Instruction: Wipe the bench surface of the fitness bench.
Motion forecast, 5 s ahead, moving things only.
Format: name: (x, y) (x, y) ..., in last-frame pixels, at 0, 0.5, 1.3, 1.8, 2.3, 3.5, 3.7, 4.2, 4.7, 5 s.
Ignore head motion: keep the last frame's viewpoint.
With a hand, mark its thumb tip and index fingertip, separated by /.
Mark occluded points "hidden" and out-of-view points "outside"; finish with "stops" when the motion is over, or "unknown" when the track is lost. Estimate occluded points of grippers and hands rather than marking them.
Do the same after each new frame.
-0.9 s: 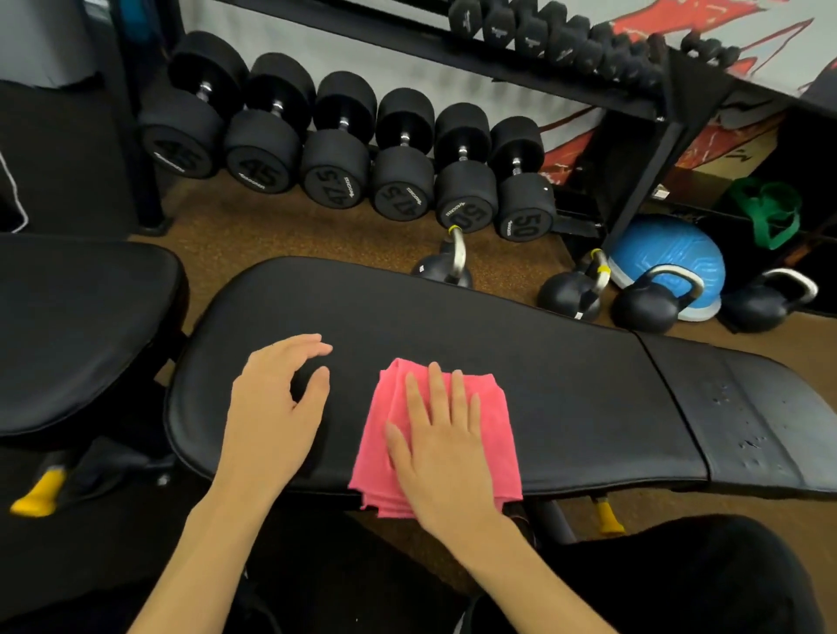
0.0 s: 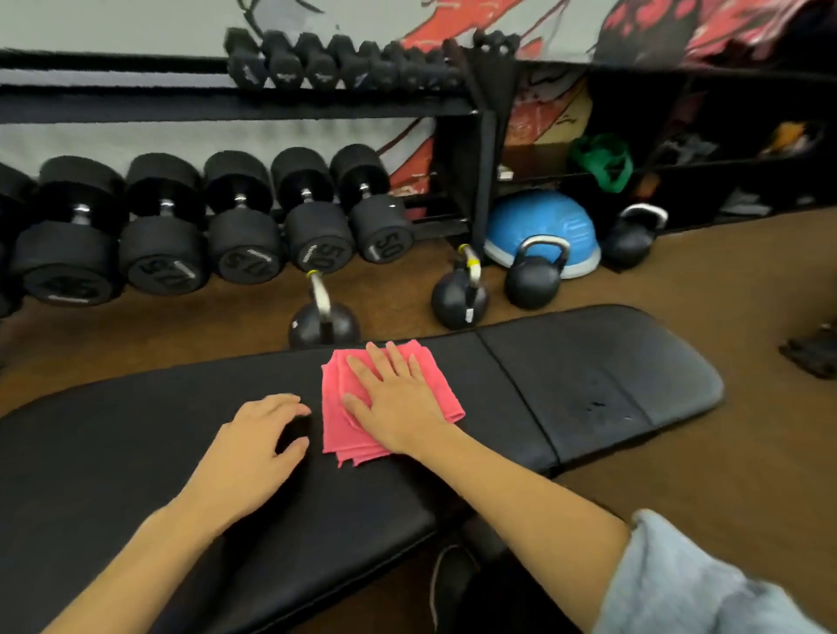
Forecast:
pink cleaning cloth: (387, 401) (589, 440) (544, 358) (578, 385) (488, 390) (624, 366) (636, 327) (694, 357) (666, 405) (607, 331)
left hand: (304, 437)/(311, 405) (433, 399)/(434, 377) (421, 379)/(415, 362) (416, 382)/(409, 362) (414, 382)/(411, 360) (414, 386)/(410, 365) stops
right hand: (349, 394)/(354, 353) (578, 435)/(576, 394) (518, 338)/(526, 308) (562, 369)/(560, 337) (455, 385)/(458, 344) (613, 373)/(603, 347) (615, 323)/(620, 314) (677, 355)/(677, 344) (643, 405)/(635, 377) (581, 334)/(586, 313)

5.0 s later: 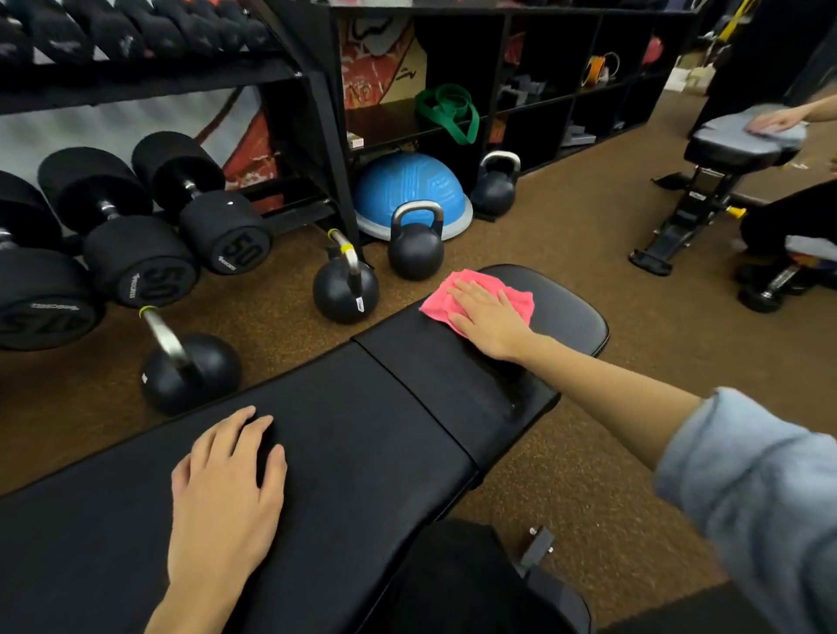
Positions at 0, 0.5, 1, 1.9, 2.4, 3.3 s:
pink cleaning cloth: (477, 302) (501, 323) (523, 375) (341, 474) outside hidden
left hand: (276, 453)/(267, 424) (272, 451)/(266, 423) (273, 448)/(269, 420) outside outside unknown
right hand: (454, 314)/(454, 288) (477, 337)/(478, 310) (496, 413)/(474, 379) (304, 528)/(280, 454) outside unknown

